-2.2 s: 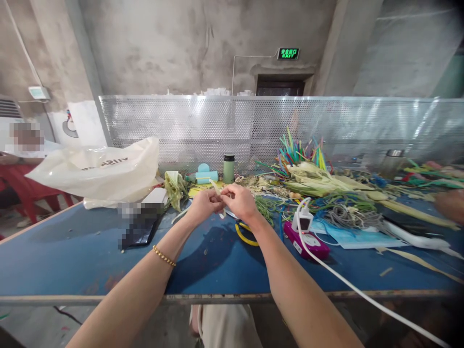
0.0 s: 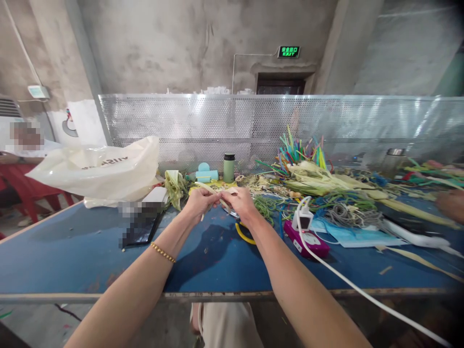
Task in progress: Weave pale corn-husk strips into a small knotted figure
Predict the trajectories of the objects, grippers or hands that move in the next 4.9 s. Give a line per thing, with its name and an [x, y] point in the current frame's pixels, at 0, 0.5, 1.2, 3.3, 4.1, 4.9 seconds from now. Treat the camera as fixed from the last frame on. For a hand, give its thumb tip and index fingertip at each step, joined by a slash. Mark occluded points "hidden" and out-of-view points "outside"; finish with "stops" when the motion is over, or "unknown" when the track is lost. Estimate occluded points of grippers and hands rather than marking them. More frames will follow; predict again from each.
left hand: [225, 194]/[219, 201] [226, 193]/[220, 200] [220, 192]/[215, 200] [226, 194]/[224, 198] [222, 193]/[225, 190] [221, 189]/[221, 191]

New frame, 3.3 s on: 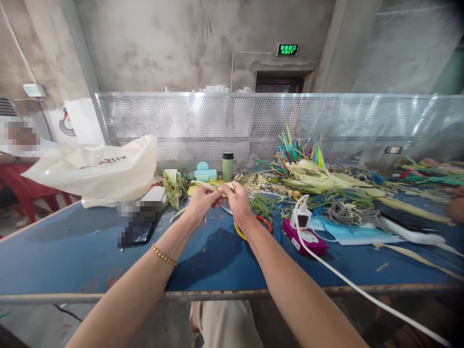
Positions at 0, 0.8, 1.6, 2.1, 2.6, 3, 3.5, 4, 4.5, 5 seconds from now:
pale woven corn-husk strips: [220, 189] [221, 187] [218, 185] [218, 186] [218, 187] [221, 187] [221, 198] [222, 199] [217, 195] [218, 195]
left hand: [224, 192]/[222, 197] [220, 191]/[223, 189] [220, 188]/[219, 190] [219, 190]/[216, 186] [221, 192]/[217, 188] [222, 191]/[221, 193] [227, 203]/[223, 207] [225, 211]/[222, 212] [219, 196]/[217, 200] [220, 195]/[222, 194]

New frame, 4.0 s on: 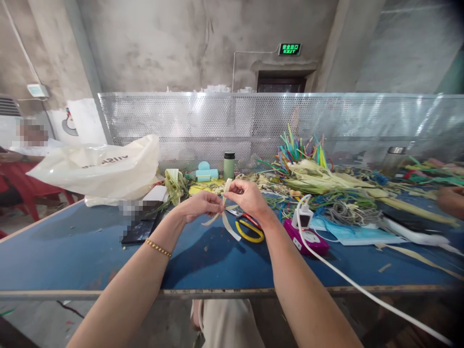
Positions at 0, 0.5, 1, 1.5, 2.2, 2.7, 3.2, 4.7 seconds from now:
pale woven corn-husk strips: [223, 199] [219, 194] [220, 195] [217, 192] [219, 189] [222, 190] [221, 199] [220, 190]
left hand: [227, 211]/[224, 212] [220, 196]/[218, 200] [222, 195]/[224, 193] [220, 191]/[220, 191] [222, 188]/[221, 186] [225, 191]/[225, 190] [225, 201]/[221, 207] [222, 192]/[218, 193]
right hand: [221, 193]/[228, 196] [222, 191]/[220, 195] [222, 190]/[216, 190] [222, 192]/[214, 190] [222, 186]/[221, 193] [221, 189]/[224, 193] [220, 200]/[222, 203] [225, 194]/[224, 199]

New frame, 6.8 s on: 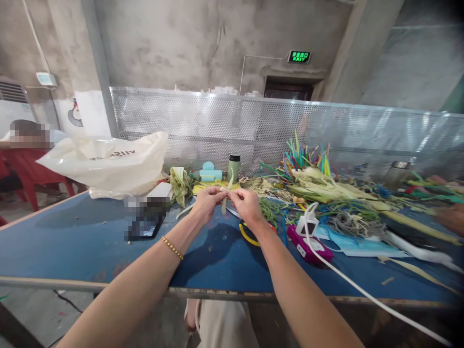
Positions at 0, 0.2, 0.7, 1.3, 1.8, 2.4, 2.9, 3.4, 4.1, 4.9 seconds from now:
left hand: [231, 193]/[227, 195] [232, 194]/[229, 195] [229, 192]/[227, 190] [229, 195]/[227, 194] [229, 194]/[226, 195] [223, 190]/[218, 191] [229, 192]/[226, 191] [234, 193]/[232, 193] [231, 194]/[229, 194] [233, 198]/[229, 195]
right hand: [228, 192]/[231, 202] [228, 193]/[232, 204] [236, 190]/[232, 191] [232, 197]/[227, 201] [235, 193]/[233, 197] [221, 197]/[218, 199] [230, 189]/[230, 194] [235, 186]/[236, 191] [234, 188]/[234, 195] [230, 191]/[230, 195]

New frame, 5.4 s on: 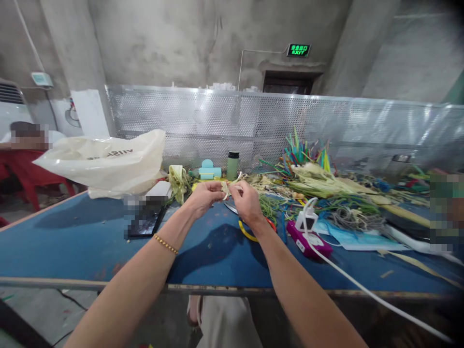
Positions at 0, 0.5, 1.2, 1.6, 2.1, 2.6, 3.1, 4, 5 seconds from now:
left hand: [231, 196]/[228, 192] [226, 189]/[224, 187] [221, 190]/[220, 188] [228, 194]/[227, 193] [227, 201]/[224, 195] [230, 199]/[221, 201] [224, 195]/[218, 199] [227, 196]/[220, 199] [230, 197]/[224, 199]
right hand: [231, 186]/[231, 190] [228, 188]/[228, 192] [224, 193]/[219, 190] [228, 188]/[229, 188] [225, 194]/[228, 199] [227, 193]/[231, 197] [227, 188]/[230, 193] [226, 188]/[227, 192] [226, 192]/[227, 195]

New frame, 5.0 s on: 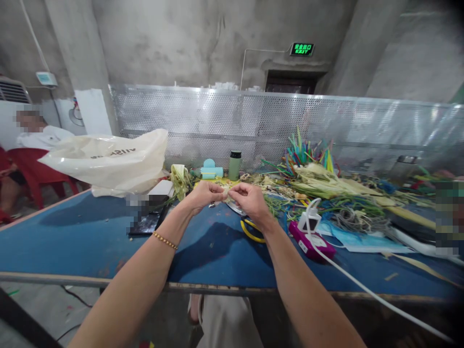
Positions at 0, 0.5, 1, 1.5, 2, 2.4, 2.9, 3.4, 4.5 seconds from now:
left hand: [233, 197]/[226, 199] [232, 203]/[223, 205] [231, 212]/[223, 212] [232, 202]/[224, 204] [231, 207]/[227, 204] [230, 203]/[225, 203] [231, 205]/[225, 205] [232, 195]/[227, 201] [232, 199]/[225, 205]

